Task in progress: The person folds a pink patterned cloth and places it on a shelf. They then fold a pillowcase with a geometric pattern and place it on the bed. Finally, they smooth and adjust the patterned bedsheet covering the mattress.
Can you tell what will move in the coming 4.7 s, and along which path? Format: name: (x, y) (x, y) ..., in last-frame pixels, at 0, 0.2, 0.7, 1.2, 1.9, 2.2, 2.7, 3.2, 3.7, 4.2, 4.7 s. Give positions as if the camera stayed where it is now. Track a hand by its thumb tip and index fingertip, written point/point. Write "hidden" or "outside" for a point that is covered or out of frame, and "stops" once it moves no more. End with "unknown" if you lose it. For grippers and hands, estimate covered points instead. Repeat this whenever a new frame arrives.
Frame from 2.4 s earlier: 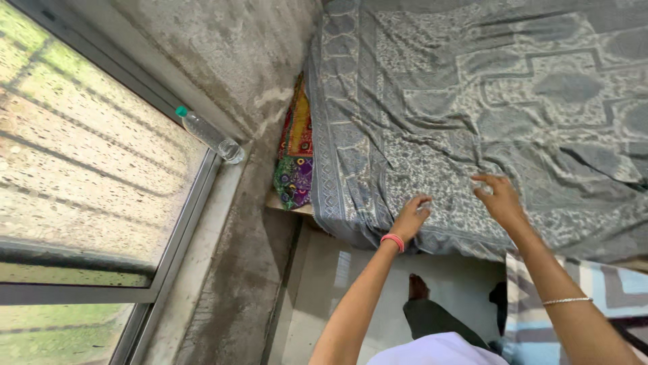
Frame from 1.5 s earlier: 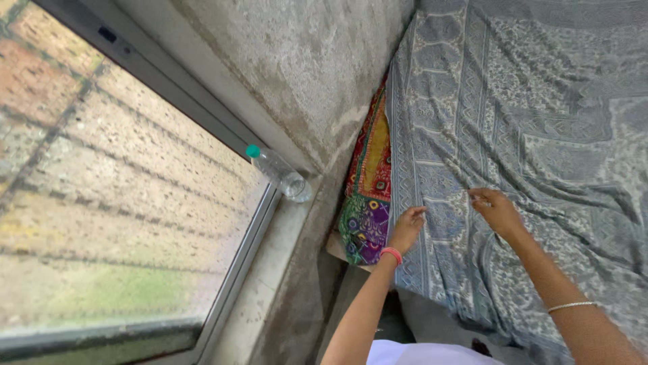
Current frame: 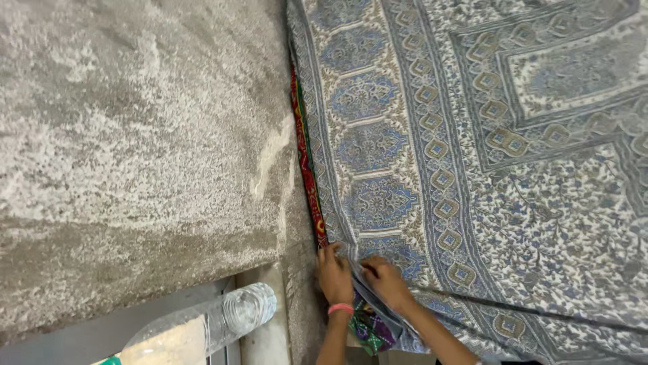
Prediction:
blue-grey patterned bedsheet: (476, 162) (485, 168) outside outside outside outside outside outside outside outside outside
left hand: (343, 258)/(340, 244) (391, 249)/(388, 231) (646, 293)/outside outside outside outside outside outside outside outside outside
right hand: (367, 269)/(363, 261) (411, 245)/(406, 236) outside outside outside outside outside outside outside outside outside

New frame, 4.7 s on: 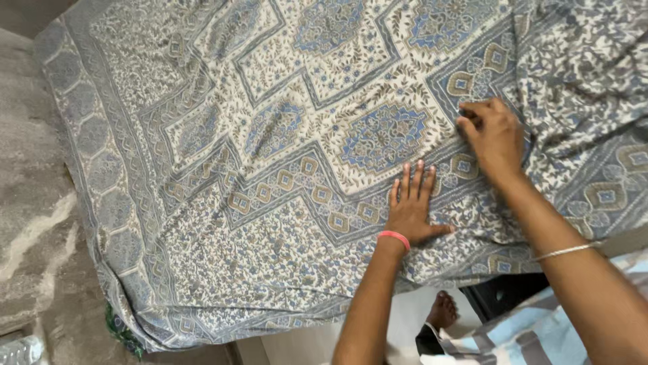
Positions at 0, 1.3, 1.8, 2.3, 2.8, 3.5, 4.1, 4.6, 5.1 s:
blue-grey patterned bedsheet: (324, 142) (313, 161) (294, 135) (294, 135) (294, 135) (294, 135) (256, 154) (245, 145) (256, 122)
left hand: (457, 230)/(430, 167) (459, 235)/(440, 181) (443, 310)/(442, 266) (348, 294)/(345, 257) (240, 280)/(225, 247) (162, 220)/(150, 205) (139, 162)/(124, 151) (134, 156)/(122, 145) (127, 107)/(120, 97)
right hand: (460, 121)/(464, 110) (543, 237)/(543, 234) (517, 301)/(521, 300) (409, 289)/(415, 274) (255, 266)/(263, 253) (175, 189)/(180, 167) (133, 141)/(136, 120) (133, 133)/(140, 114) (127, 82)/(135, 66)

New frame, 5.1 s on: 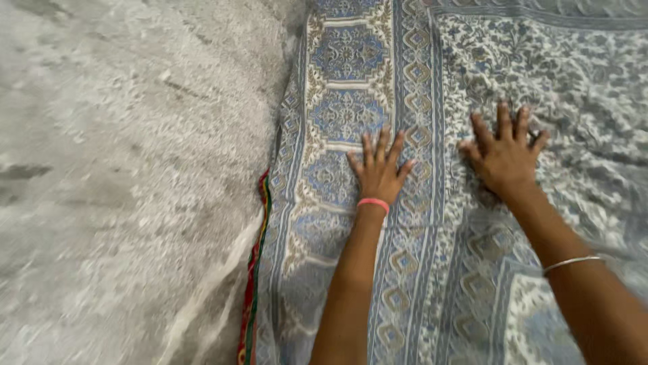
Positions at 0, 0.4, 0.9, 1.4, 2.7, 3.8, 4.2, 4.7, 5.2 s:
blue-grey patterned bedsheet: (466, 182) (458, 194) (453, 206) (446, 213) (389, 226) (390, 235) (390, 243) (382, 245) (380, 242)
left hand: (414, 159)/(402, 130) (411, 150)/(401, 124) (414, 153)/(404, 126) (413, 154)/(403, 128) (273, 288)/(261, 270) (293, 275)/(280, 261) (317, 291)/(299, 276) (270, 313)/(272, 289) (251, 301)/(246, 281)
right hand: (464, 141)/(478, 110) (451, 134)/(470, 105) (455, 138)/(473, 111) (455, 140)/(473, 111) (317, 310)/(320, 283) (322, 301)/(326, 278) (288, 260)/(296, 241) (290, 236)/(288, 225) (261, 247)/(256, 225)

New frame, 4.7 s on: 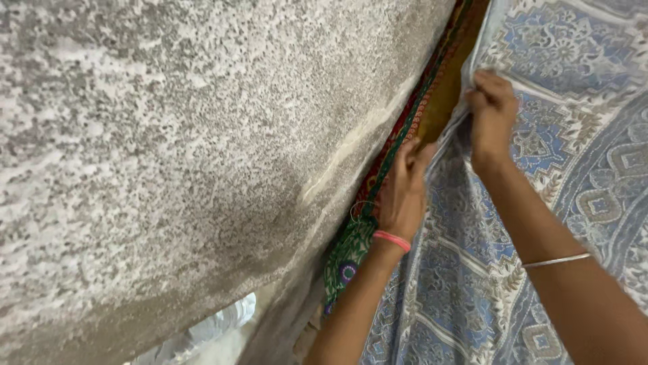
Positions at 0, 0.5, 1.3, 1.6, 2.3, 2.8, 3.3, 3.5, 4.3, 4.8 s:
blue-grey patterned bedsheet: (537, 182) (535, 176) (527, 205) (530, 177) (548, 128) (550, 109) (532, 136) (530, 141) (526, 180) (507, 249)
left hand: (418, 183)/(435, 150) (382, 178)/(380, 154) (473, 136)/(449, 104) (475, 82)/(444, 61) outside outside/(476, 5) (464, 68)/(436, 61) (476, 83)/(444, 63) (408, 228)/(386, 204) (374, 272)/(370, 266)
right hand: (470, 94)/(470, 78) (409, 118)/(409, 89) (487, 125)/(500, 89) (504, 111)/(511, 73) (532, 66)/(564, 28) (531, 65)/(557, 30) (536, 63)/(557, 33) (563, 72)/(578, 36) (471, 233)/(487, 197) (511, 292)/(513, 257)

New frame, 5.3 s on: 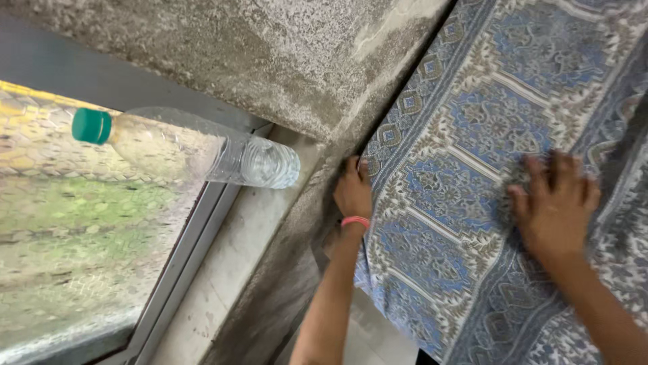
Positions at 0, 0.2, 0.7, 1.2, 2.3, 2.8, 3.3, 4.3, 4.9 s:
blue-grey patterned bedsheet: (506, 182) (523, 182) (521, 204) (466, 247) outside stops
left hand: (369, 165)/(359, 160) (380, 188)/(363, 182) (339, 219)/(360, 191) (322, 260)/(327, 231) (441, 364)/(471, 341) outside unknown
right hand: (513, 187)/(529, 157) (471, 207)/(482, 174) (441, 263)/(445, 228) (379, 286)/(380, 257) (460, 346)/(492, 317) outside unknown

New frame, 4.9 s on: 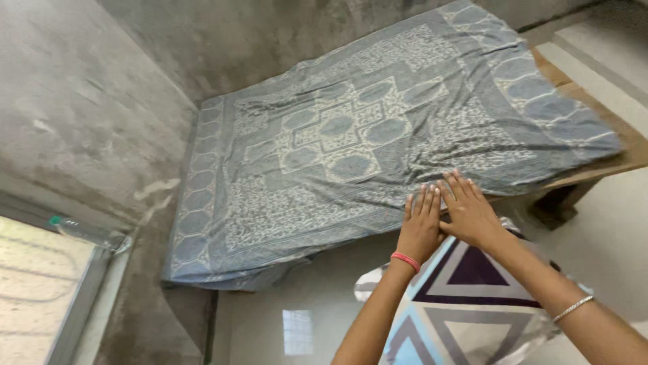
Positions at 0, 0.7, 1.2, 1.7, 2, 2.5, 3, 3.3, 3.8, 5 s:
blue-grey patterned bedsheet: (344, 142) (344, 142) (344, 142) (344, 142) (344, 142) (344, 142) (344, 142) (344, 142) (404, 48) (411, 41)
left hand: (449, 229)/(436, 191) outside outside outside outside outside outside outside (476, 25)/(462, 22) (459, 28)/(449, 25)
right hand: (440, 222)/(442, 182) outside outside outside outside outside outside outside (467, 10)/(470, 6) (450, 3)/outside

